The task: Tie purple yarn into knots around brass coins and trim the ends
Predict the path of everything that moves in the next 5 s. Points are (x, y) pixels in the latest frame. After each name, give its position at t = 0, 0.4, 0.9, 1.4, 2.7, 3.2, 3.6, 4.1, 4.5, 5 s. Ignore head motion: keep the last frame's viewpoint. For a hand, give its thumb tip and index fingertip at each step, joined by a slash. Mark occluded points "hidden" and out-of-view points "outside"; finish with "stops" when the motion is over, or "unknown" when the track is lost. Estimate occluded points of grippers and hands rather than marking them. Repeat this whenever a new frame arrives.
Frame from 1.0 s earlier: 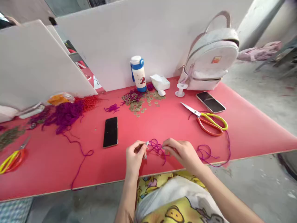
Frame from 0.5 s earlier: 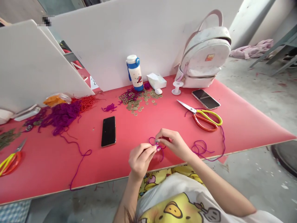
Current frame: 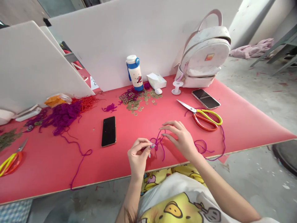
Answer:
purple yarn knotted around brass coins: (156, 144) (156, 143) (151, 140) (148, 137) (156, 141) (156, 143) (156, 144) (156, 143) (155, 143) (152, 141)
left hand: (152, 144)/(153, 146) (152, 144)/(154, 147) (148, 136)/(149, 139) (146, 133)/(147, 137) (152, 141)/(156, 142) (152, 143)/(156, 143) (153, 144)/(157, 145) (152, 143)/(155, 144) (152, 144)/(154, 144) (151, 141)/(151, 142)
right hand: (163, 132)/(160, 132) (159, 139)/(158, 143) (177, 119)/(173, 113) (151, 150)/(146, 139) (159, 135)/(157, 139) (157, 138)/(156, 140) (154, 141)/(158, 143) (163, 149)/(171, 153) (188, 110)/(185, 113) (153, 145)/(153, 149)

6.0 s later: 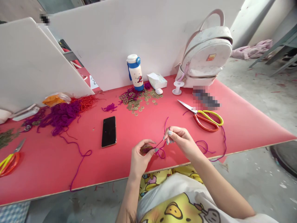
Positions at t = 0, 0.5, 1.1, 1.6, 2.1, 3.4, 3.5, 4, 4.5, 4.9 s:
purple yarn knotted around brass coins: (157, 149) (157, 146) (155, 141) (160, 144) (155, 146) (149, 141) (149, 140) (152, 142) (156, 142) (157, 142)
left hand: (156, 148)/(156, 144) (156, 145)/(156, 147) (152, 138)/(153, 143) (158, 147)/(162, 149) (154, 143)/(155, 145) (147, 135)/(147, 139) (147, 135)/(148, 139) (151, 139)/(153, 141) (155, 142)/(158, 143) (153, 141)/(156, 142)
right hand: (167, 132)/(165, 142) (167, 129)/(165, 134) (158, 144)/(156, 149) (159, 137)/(159, 141) (153, 142)/(155, 148) (160, 147)/(152, 145) (156, 153)/(148, 144) (157, 145)/(154, 151) (162, 133)/(162, 141) (161, 135)/(159, 137)

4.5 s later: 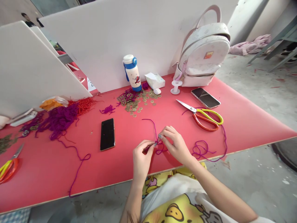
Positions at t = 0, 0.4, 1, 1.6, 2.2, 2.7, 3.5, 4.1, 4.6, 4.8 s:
purple yarn knotted around brass coins: (155, 144) (156, 144) (154, 145) (155, 146) (155, 147) (154, 148) (153, 148) (152, 144) (149, 145) (149, 145)
left hand: (154, 144)/(157, 145) (152, 143)/(155, 144) (152, 144)/(155, 145) (153, 145)/(157, 146) (154, 145)/(157, 147) (154, 147)/(157, 150) (149, 147)/(152, 148) (150, 143)/(150, 143) (146, 143)/(148, 144) (146, 143)/(148, 144)
right hand: (160, 135)/(161, 143) (160, 137)/(158, 139) (157, 140)/(156, 143) (155, 142)/(156, 143) (154, 144)/(158, 144) (153, 148)/(157, 148) (185, 118)/(183, 123) (153, 146)/(155, 152) (153, 153)/(153, 159) (152, 154)/(154, 161)

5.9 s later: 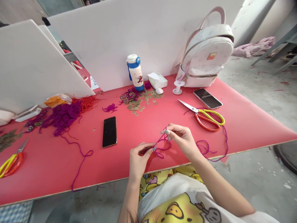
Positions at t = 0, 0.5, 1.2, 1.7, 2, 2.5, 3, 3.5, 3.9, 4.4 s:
purple yarn knotted around brass coins: (156, 147) (156, 145) (157, 146) (153, 148) (159, 150) (155, 150) (154, 142) (161, 146) (164, 146) (162, 150)
left hand: (154, 148)/(155, 145) (153, 143)/(153, 144) (156, 147)/(158, 149) (150, 144)/(152, 148) (157, 149)/(158, 152) (153, 151)/(152, 155) (153, 139)/(153, 145) (159, 144)/(162, 145) (162, 146)/(164, 148) (159, 149)/(162, 150)
right hand: (165, 130)/(162, 135) (161, 136)/(161, 138) (157, 139)/(156, 143) (155, 147)/(155, 153) (160, 137)/(163, 146) (191, 115)/(187, 124) (156, 155)/(151, 147) (166, 148)/(162, 153) (171, 140)/(170, 147) (165, 145)/(164, 147)

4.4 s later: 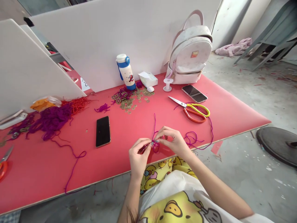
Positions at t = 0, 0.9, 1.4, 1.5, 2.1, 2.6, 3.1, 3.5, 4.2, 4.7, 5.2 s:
purple yarn knotted around brass coins: (153, 143) (149, 146) (152, 141) (151, 141) (145, 140) (146, 141) (152, 139) (153, 137) (148, 134) (146, 134) (145, 136)
left hand: (151, 142)/(153, 143) (149, 145)/(151, 146) (151, 140)/(154, 141) (150, 139)/(153, 141) (147, 140)/(148, 142) (146, 140)/(148, 141) (151, 140)/(153, 142) (151, 139)/(152, 140) (147, 133)/(146, 134) (146, 133)/(144, 134) (145, 135)/(144, 135)
right hand: (155, 138)/(155, 141) (150, 142)/(150, 145) (152, 139)/(153, 141) (151, 138)/(152, 140) (145, 139)/(149, 140) (147, 138)/(149, 140) (157, 140)/(160, 141) (175, 118)/(178, 129) (149, 137)/(150, 141) (147, 139)/(147, 143) (144, 139)/(148, 143)

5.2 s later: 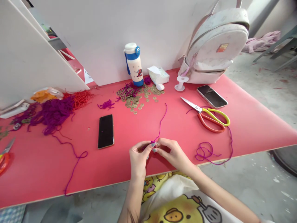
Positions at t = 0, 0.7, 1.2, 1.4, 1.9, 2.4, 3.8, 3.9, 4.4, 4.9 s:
purple yarn knotted around brass coins: (154, 143) (156, 147) (159, 148) (159, 148) (154, 142) (159, 148) (150, 150) (151, 147) (152, 146) (158, 144)
left hand: (154, 142)/(152, 142) (156, 147)/(153, 145) (159, 150)/(161, 147) (159, 148)/(159, 147) (152, 141)/(152, 146) (157, 148)/(160, 152) (150, 147)/(148, 151) (149, 141)/(147, 145) (153, 141)/(153, 145) (155, 143)/(158, 144)
right hand: (153, 148)/(157, 152) (159, 139)/(161, 148) (167, 128)/(168, 138) (168, 126)/(168, 133) (152, 148)/(155, 144) (160, 140)/(157, 145) (182, 123)/(182, 118) (174, 134)/(169, 133) (154, 157)/(152, 156) (166, 141)/(161, 146)

